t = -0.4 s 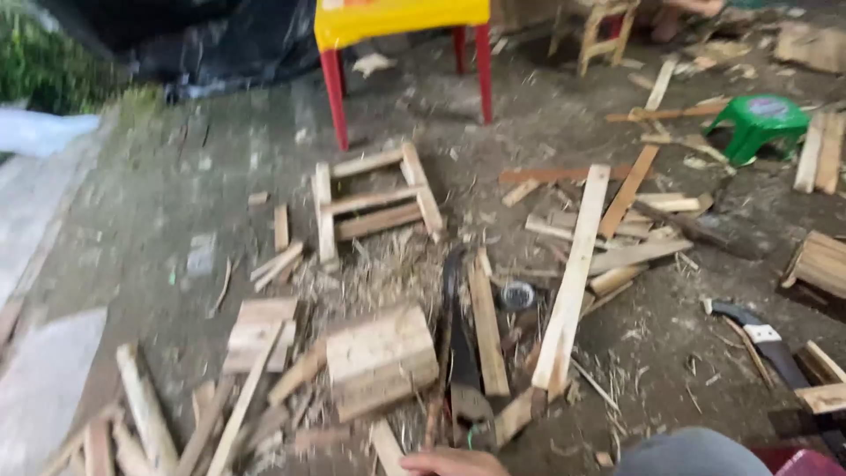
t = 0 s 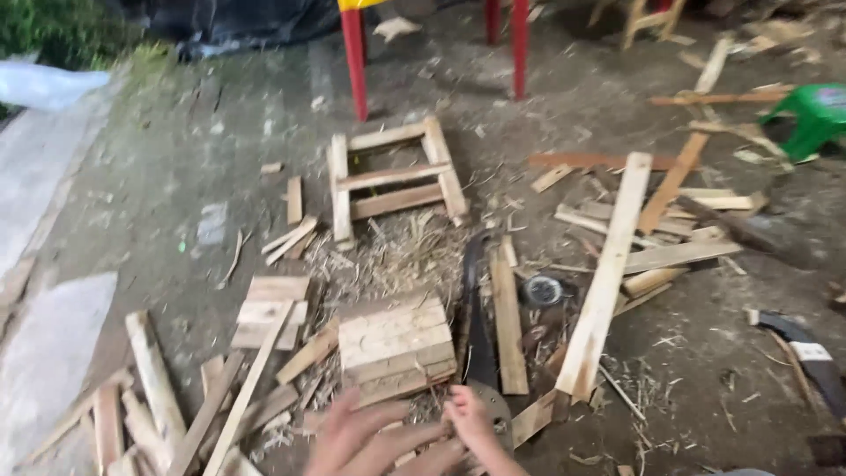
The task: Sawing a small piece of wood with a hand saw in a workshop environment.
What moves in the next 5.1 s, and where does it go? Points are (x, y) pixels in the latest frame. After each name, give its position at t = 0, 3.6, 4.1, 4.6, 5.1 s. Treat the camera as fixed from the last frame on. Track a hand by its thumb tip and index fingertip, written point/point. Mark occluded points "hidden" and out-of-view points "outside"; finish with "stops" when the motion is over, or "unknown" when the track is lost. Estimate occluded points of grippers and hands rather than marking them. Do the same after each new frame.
right hand: (446, 402)/(451, 388) outside outside outside (407, 295)/(398, 284)

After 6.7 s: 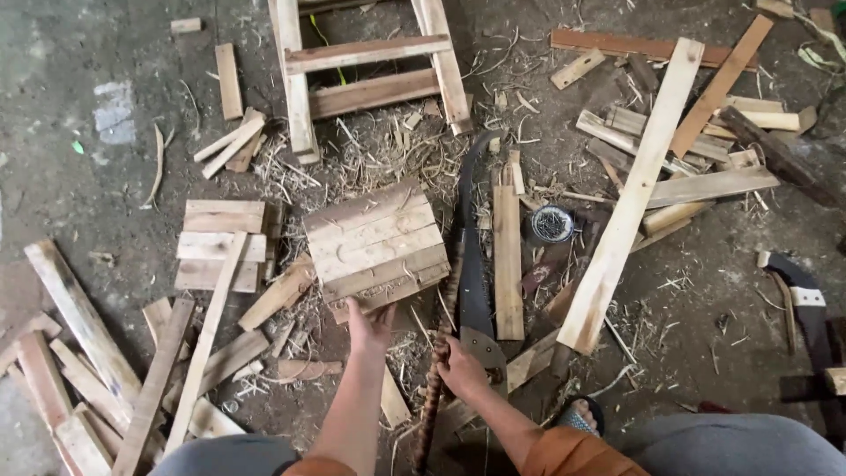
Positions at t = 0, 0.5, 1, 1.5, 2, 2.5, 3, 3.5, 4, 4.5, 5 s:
hand saw with wooden handle: (475, 297) (475, 297) (475, 297) (475, 297) (475, 297) (475, 297) (475, 297) (472, 296) (470, 300) (481, 303) (413, 262)
long-handled curved billhook: (449, 297) (444, 303) (489, 303) (608, 271) (630, 275) (632, 287) stops
left hand: (348, 301)/(368, 302) (425, 402)/(428, 399) (481, 425)/(479, 382) (315, 384)/(347, 357) (349, 350)/(350, 309) (350, 373)/(350, 323) (351, 373)/(350, 325) (338, 384)/(346, 336) (327, 388)/(335, 339) (336, 383)/(341, 336) (336, 393)/(338, 352)
right hand: (442, 365)/(447, 341) (422, 358)/(431, 358) (465, 333)/(471, 346) (578, 298)/(593, 299) (610, 311)/(618, 319) (570, 306)/(603, 294) (561, 327)/(602, 303) (461, 350)/(474, 353) (455, 391)/(466, 390) (467, 342)/(470, 361) (427, 363)/(440, 364)

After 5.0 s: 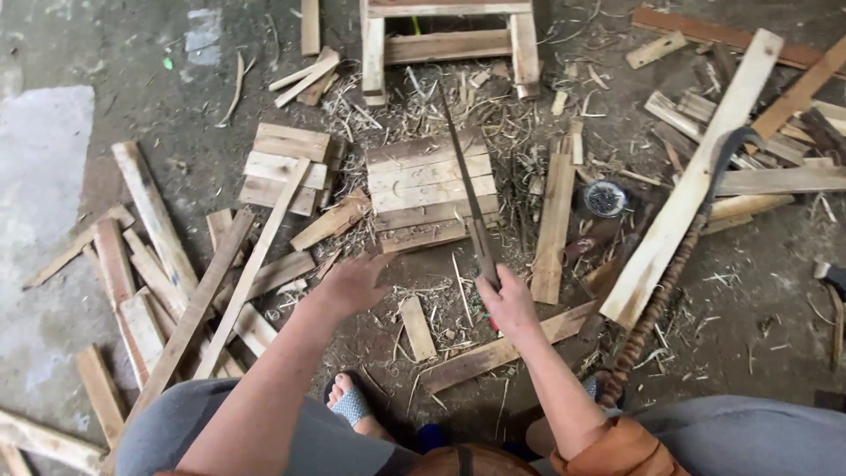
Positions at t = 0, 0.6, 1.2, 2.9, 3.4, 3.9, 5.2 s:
hand saw with wooden handle: (469, 196) (474, 188) (672, 186) (512, 199) (512, 214) (523, 223) (834, 1)
small flat piece of wood: (418, 328) (418, 328) (418, 328) (418, 328) (411, 299) (406, 272) (406, 126)
left hand: (388, 290)/(392, 258) (418, 314)/(416, 302) (522, 254)/(554, 283) unknown
right hand: (471, 284)/(483, 290) (479, 298)/(476, 283) (513, 134)/(509, 125) (501, 320)/(495, 309) (496, 323)/(486, 299) (466, 333)/(474, 304) (626, 243)/(620, 250)

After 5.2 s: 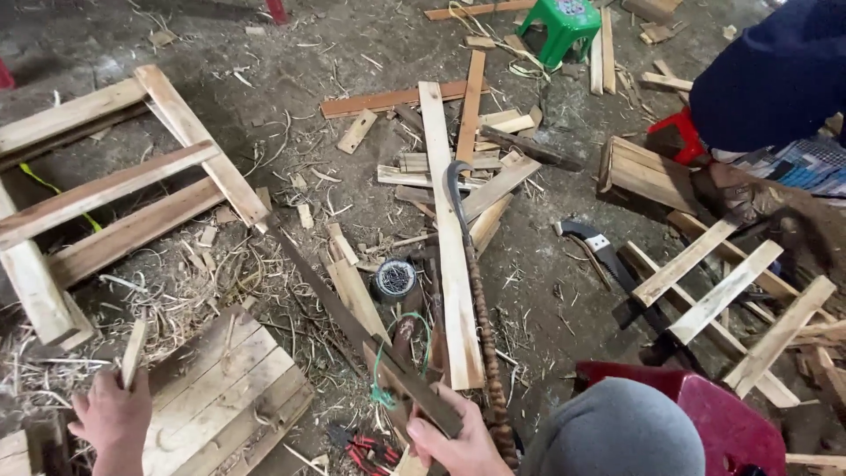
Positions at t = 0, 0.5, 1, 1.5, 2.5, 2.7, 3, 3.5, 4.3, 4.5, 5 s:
hand saw with wooden handle: (357, 333) (355, 320) (371, 339) (399, 435) (294, 436) (278, 442) (262, 452) (257, 458) (254, 416) (283, 423) (276, 431)
small flat piece of wood: (133, 354) (161, 357) (179, 395) (191, 475) (183, 432) (191, 427) (192, 425) (183, 443) (196, 405) (194, 403) (212, 388)
left hand: (144, 366)/(128, 380) (169, 372)/(153, 380) (184, 409)/(170, 414) outside (179, 472)/(180, 443) (172, 473)/(172, 438) (167, 475)/(175, 437) (176, 473)/(158, 436) (211, 413)/(199, 400) (203, 413)/(189, 388) (211, 421)/(194, 390)
right hand: (409, 419)/(411, 421) (403, 403)/(406, 409) (412, 430)/(417, 434) outside outside outside outside outside outside outside outside

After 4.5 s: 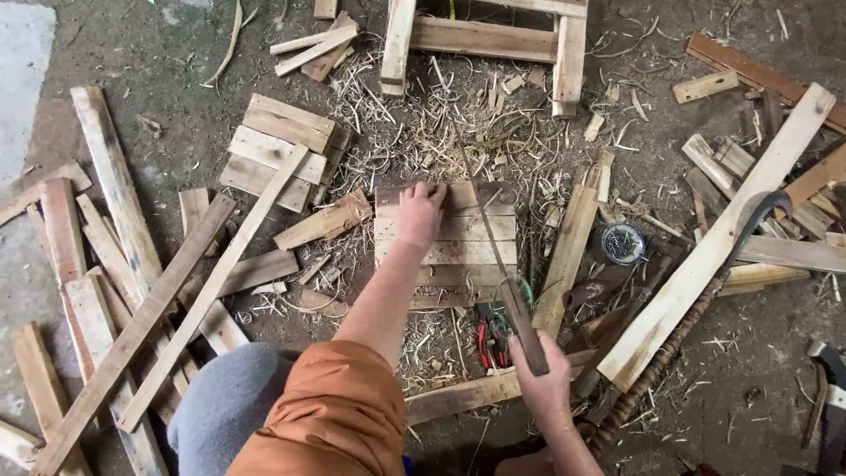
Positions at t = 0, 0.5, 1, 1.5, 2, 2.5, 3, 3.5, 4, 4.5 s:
hand saw with wooden handle: (501, 264) (490, 265) (487, 231) (487, 242) (485, 228) (486, 237) (488, 235) (490, 247) (495, 268) (495, 256)
small flat piece of wood: (439, 196) (454, 196) stops
right hand: (513, 342)/(513, 345) (495, 344)/(494, 338) (488, 310)/(503, 315) (482, 310)/(495, 318) (486, 302)/(495, 310) (492, 303)/(500, 295) (495, 315)/(498, 307) (494, 327)/(497, 332) (501, 344)/(503, 349) (508, 347)/(508, 351)

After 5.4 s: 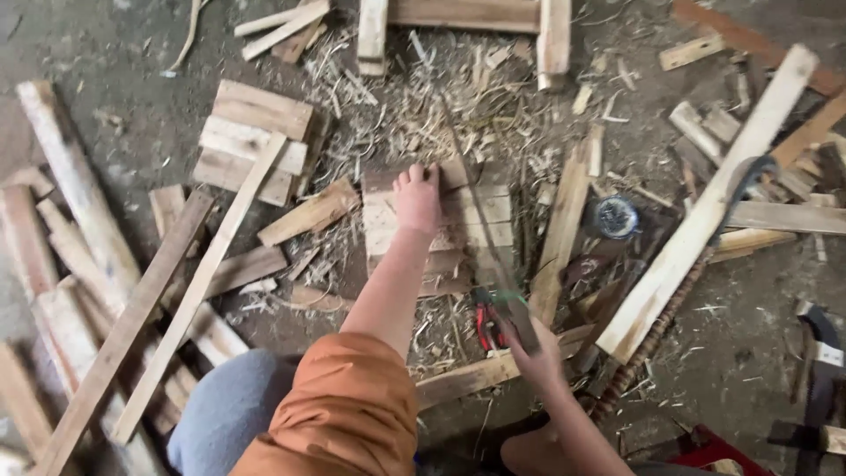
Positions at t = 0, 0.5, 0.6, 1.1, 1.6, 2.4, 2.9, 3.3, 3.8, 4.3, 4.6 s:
hand saw with wooden handle: (486, 238) (493, 250) (488, 239) (485, 227) (479, 211) (495, 259) (488, 241) (488, 242) (495, 239) (492, 249) (488, 236)
left hand: (431, 192)/(434, 169) (428, 200)/(434, 161) (425, 203)/(433, 163) (429, 189)/(435, 171) (429, 189)/(436, 169) (427, 208)/(432, 164) (421, 206)/(432, 166) (421, 205)/(430, 164) (435, 190)/(425, 163) stops
right hand: (505, 328)/(513, 334) (511, 333)/(511, 334) (504, 328)/(505, 327) (497, 310)/(501, 308) (493, 298)/(499, 307) (508, 346)/(511, 341) (504, 332)/(506, 339) (507, 336)/(510, 335) (515, 330)/(517, 336) (506, 327)/(507, 326) (507, 326)/(507, 326)

